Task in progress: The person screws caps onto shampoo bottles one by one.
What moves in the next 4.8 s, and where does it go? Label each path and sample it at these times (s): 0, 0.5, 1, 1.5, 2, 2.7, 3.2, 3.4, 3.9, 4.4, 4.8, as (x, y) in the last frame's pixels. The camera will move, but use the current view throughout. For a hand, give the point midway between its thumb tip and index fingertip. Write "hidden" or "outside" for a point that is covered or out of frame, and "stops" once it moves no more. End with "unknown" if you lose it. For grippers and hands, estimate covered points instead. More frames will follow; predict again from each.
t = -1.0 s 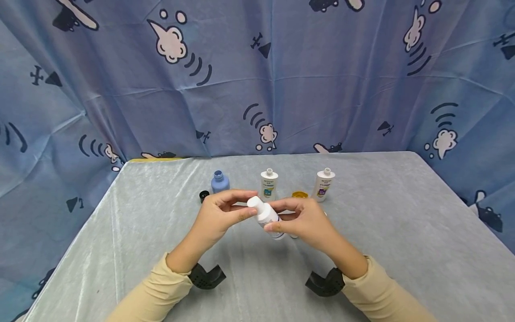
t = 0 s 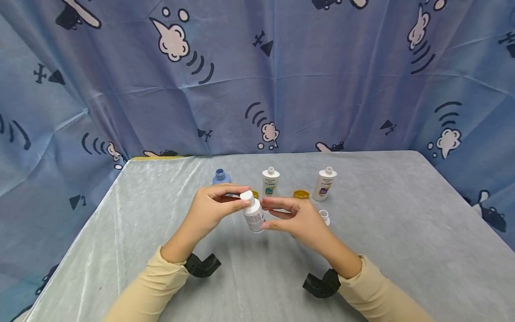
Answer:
small white bottle: (324, 219) (324, 219) (324, 219) (324, 219) (324, 219) (324, 219) (324, 219) (324, 219) (326, 227) (328, 213) (330, 210)
small white screw cap: hidden hidden hidden hidden (298, 231) (298, 231) (298, 231) (298, 231) (297, 231) (296, 209) (293, 192)
left hand: (258, 196) (256, 196) (257, 200) (256, 202) (270, 190) (315, 216) (315, 228) (313, 231) (310, 233) (308, 211) (303, 194)
right hand: (271, 212) (271, 211) (271, 212) (273, 211) (307, 195) (342, 207) (333, 219) (330, 222) (327, 221) (325, 206) (321, 199)

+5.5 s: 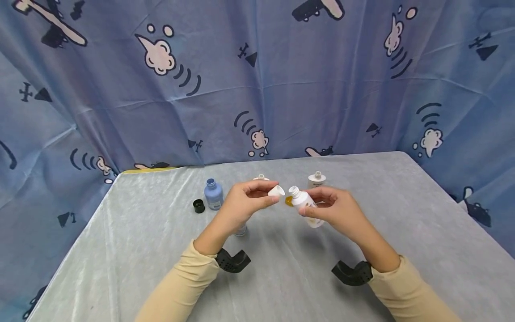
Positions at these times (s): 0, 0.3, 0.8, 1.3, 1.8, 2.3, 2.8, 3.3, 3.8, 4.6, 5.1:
small white bottle: (307, 207) (306, 205) (303, 209) (303, 212) (302, 215) stops
small white screw cap: (277, 192) (276, 194) (277, 197) (281, 201) stops
left hand: (287, 193) (285, 194) (285, 196) (289, 200) (292, 203) (290, 193) (290, 201) (291, 203) (287, 200) (289, 198) (291, 203)
right hand: (309, 201) (308, 200) (306, 208) (305, 211) stops

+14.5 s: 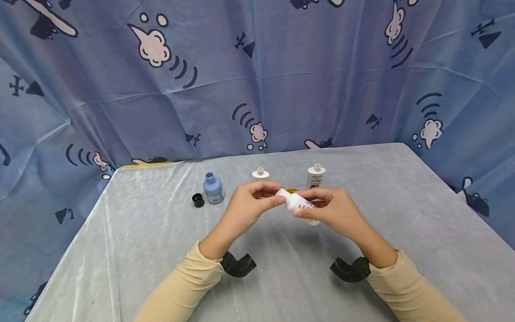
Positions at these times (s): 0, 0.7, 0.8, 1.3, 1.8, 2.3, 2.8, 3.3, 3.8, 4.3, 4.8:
small white bottle: (301, 207) (301, 208) (301, 208) (299, 212) (294, 212) stops
small white screw cap: (282, 195) (284, 197) (284, 198) (287, 198) (288, 196) (291, 198) (292, 203) stops
left hand: (294, 194) (295, 196) (295, 196) (296, 196) (300, 197) (302, 198) (303, 203) (303, 205) (303, 204) (274, 179) (234, 173)
right hand: (303, 204) (303, 206) (303, 206) (302, 207) (300, 207) (300, 207) (300, 213) (300, 214) (300, 212) (304, 197) (272, 172)

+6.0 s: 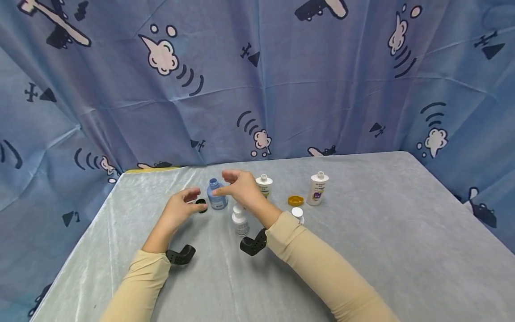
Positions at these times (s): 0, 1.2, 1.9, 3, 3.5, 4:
blue bottle: (216, 195) (216, 195) (216, 194) (270, 188) (288, 211) (285, 214)
black screw cap: (201, 205) (201, 205) (201, 206) (225, 181) (251, 190) (252, 192)
left hand: (213, 196) (215, 203) (215, 205) (235, 181) (262, 190) (263, 192)
right hand: (226, 182) (223, 189) (223, 190) (279, 183) (292, 204) (289, 206)

